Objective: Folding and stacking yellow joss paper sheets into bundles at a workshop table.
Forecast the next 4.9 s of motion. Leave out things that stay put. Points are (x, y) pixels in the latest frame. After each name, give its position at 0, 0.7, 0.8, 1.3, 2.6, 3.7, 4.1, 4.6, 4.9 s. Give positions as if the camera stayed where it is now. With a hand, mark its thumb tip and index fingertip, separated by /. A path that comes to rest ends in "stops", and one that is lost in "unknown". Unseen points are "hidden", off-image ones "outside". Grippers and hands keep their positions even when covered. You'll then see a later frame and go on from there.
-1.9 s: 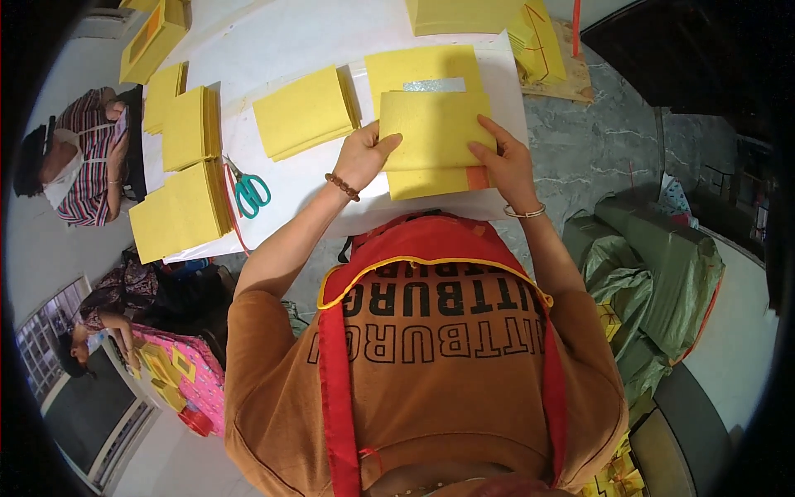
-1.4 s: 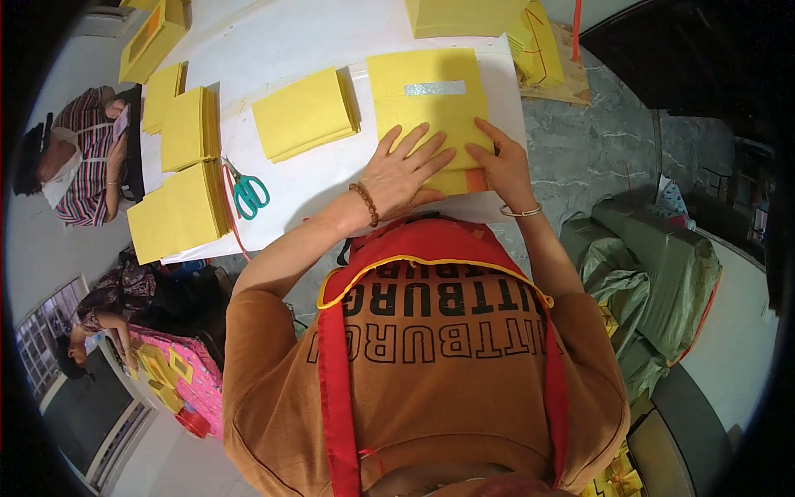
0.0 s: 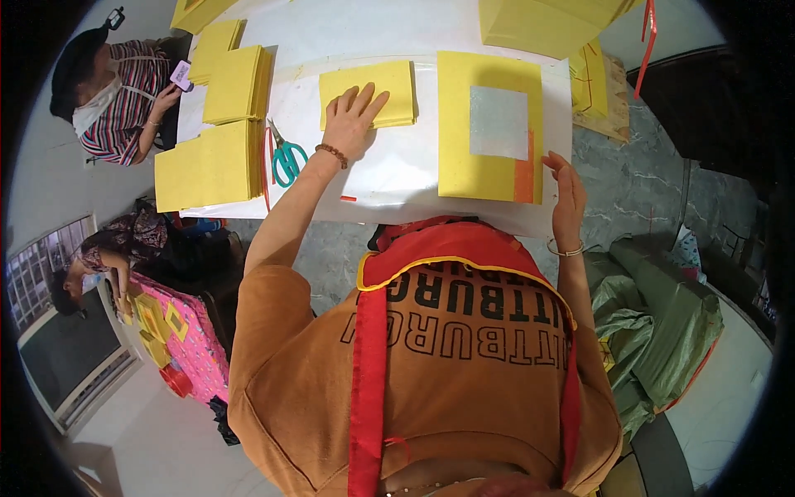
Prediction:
yellow joss paper bundle: (489, 127) (485, 127) (485, 125) (490, 123) (488, 145) (491, 139) (487, 136) (483, 133) (439, 93)
left hand: (366, 123)/(385, 94) (455, 169)/(480, 145) (473, 185)/(498, 165) (492, 172)/(488, 171) (444, 158)/(441, 152) (448, 135)/(433, 107) (479, 205)/(496, 160) (488, 168)/(505, 141) (421, 114)/(450, 83)
right hand: (564, 167)/(550, 154) (546, 160)/(532, 158) (548, 159)/(532, 158) (559, 156)/(530, 159) (529, 170)/(526, 165) (523, 141)/(532, 139) (522, 151)/(535, 138) (553, 166)/(538, 142) (598, 168)/(579, 145)

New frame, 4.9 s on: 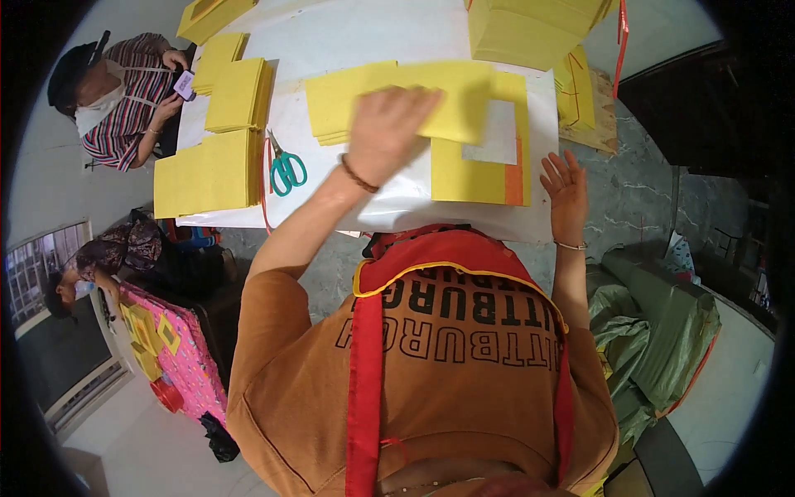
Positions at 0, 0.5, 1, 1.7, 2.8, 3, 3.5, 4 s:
yellow joss paper bundle: (429, 102) (360, 107) (360, 99) stops
yellow joss paper bundle: (482, 152) (482, 152) (482, 152) (488, 129) (486, 128) (484, 133) (483, 147) (475, 145)
left hand: (412, 123)/(438, 92) (368, 139)/(379, 104) (373, 141)/(386, 94) (487, 184)/(487, 177) (482, 178)/(481, 171) (437, 175)/(461, 149) (436, 154)/(431, 149) (441, 142)/(440, 144)
right hand: (583, 169)/(564, 150) (555, 171)/(544, 159) (526, 169)/(519, 164) (534, 161)/(515, 167) (513, 179)/(513, 166) (514, 174)/(514, 163) (514, 178)/(511, 171) (509, 165)/(516, 145)

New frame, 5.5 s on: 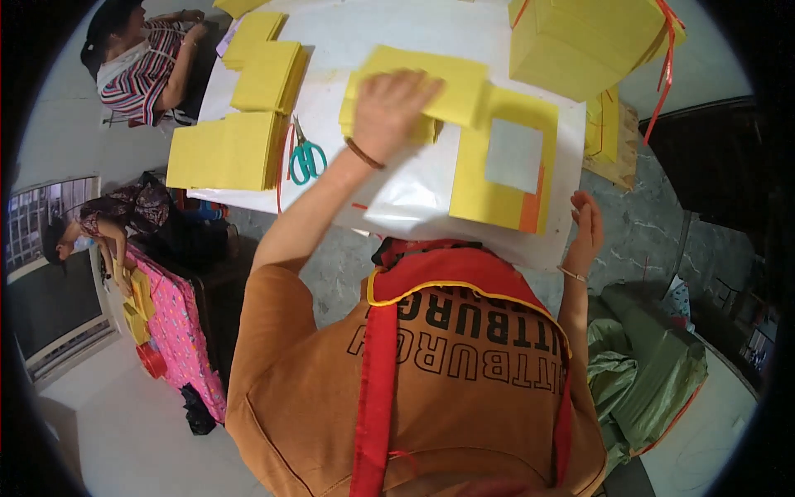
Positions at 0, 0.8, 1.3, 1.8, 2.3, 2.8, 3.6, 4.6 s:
yellow joss paper bundle: (422, 87) (389, 103) (384, 94) stops
yellow joss paper bundle: (507, 162) (507, 162) (508, 157) (507, 156) (507, 157) (507, 156) (509, 180) (502, 164)
left hand: (416, 105)/(441, 79) (396, 143)/(408, 102) (490, 220)/(507, 196) (499, 195)/(495, 192) (496, 193)/(494, 194) (496, 191)/(493, 195) (456, 195)/(462, 183) (465, 157)/(454, 144)
right hand: (588, 205)/(582, 190) (531, 207)/(534, 190) (557, 190)/(533, 186) (560, 187)/(533, 184) (560, 186)/(536, 185) (546, 195)/(535, 187) (540, 222)/(538, 213) (535, 183)/(541, 168)

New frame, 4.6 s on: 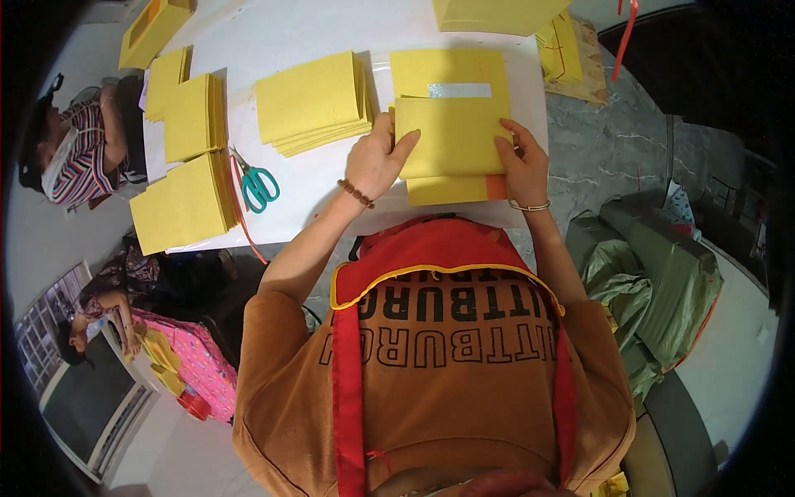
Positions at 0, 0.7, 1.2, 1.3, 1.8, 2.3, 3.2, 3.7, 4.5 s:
yellow joss paper bundle: (451, 137) (450, 138) (450, 137) (454, 135) (319, 101) (321, 101) (311, 98) stops
yellow joss paper bundle: hidden hidden hidden hidden (457, 123) (457, 123) (447, 111) stops
left hand: (411, 137)/(397, 125) (467, 169)/(480, 133) (467, 169)/(479, 136) (465, 157)/(480, 127) (328, 129)/(337, 97) (342, 140)/(342, 102) (445, 178)/(444, 169) (452, 194)/(453, 181) (452, 203)/(473, 190)
right hand: (498, 140)/(500, 122) (490, 166)/(502, 136) (533, 160)/(517, 138) (559, 159)/(545, 132) (540, 165)/(523, 148) (535, 160)/(520, 145) (523, 146)/(500, 141) (530, 142)/(506, 137) (532, 139)/(507, 135)

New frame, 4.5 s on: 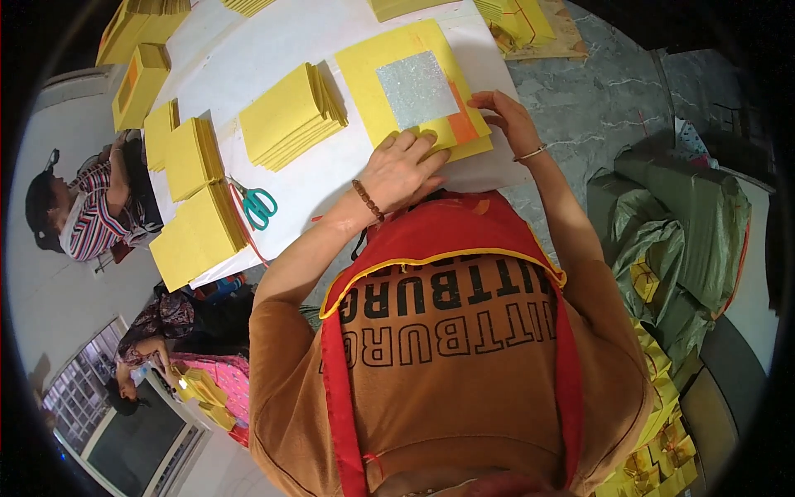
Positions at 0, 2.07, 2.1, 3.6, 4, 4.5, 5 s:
yellow joss paper bundle: (409, 94) (408, 96) (410, 96) (413, 111) (415, 113) (414, 111) (407, 103)
left hand: (433, 173)/(448, 154) (377, 149)/(390, 121) (371, 145)/(389, 120) (370, 131)/(349, 107) (423, 136)/(434, 108) (435, 142)/(437, 111) (419, 123)/(426, 82)
right hand: (497, 91)/(473, 96) (475, 117)/(470, 105) (476, 116)/(471, 104) (467, 110)/(464, 98) (465, 111)/(463, 99) (453, 167)/(448, 131) (523, 94)/(509, 86)

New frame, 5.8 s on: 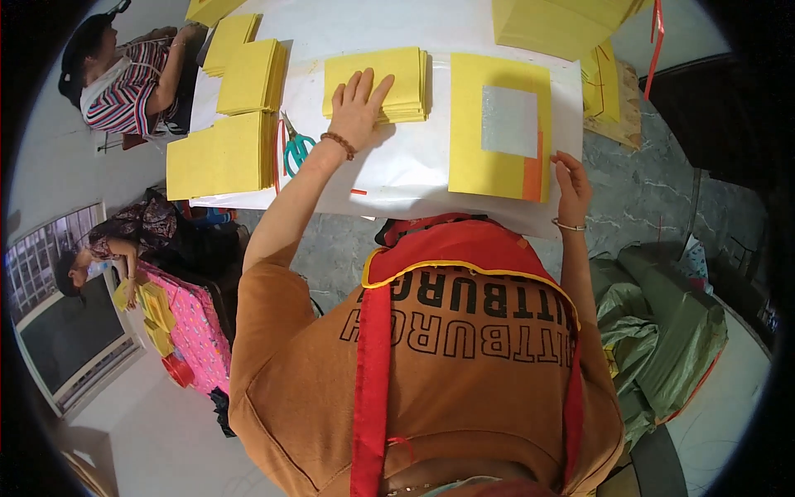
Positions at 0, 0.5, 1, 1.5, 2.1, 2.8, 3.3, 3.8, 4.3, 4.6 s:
left hand: (376, 118)/(390, 78) (482, 204)/(508, 174) (494, 179)/(491, 174) (488, 169)/(485, 170) (451, 144)/(481, 136) (459, 152)/(457, 147) (459, 142)/(459, 135) (504, 160)/(514, 131) (501, 174)/(510, 138) (496, 160)/(513, 132)
right hand: (558, 165)/(558, 152) (543, 166)/(541, 154) (546, 164)/(541, 154) (547, 163)/(543, 151) (534, 171)/(537, 155) (533, 162)/(541, 140) (531, 151)/(541, 143) (530, 153)/(539, 145) (506, 187)/(515, 153) (585, 155)/(567, 134)

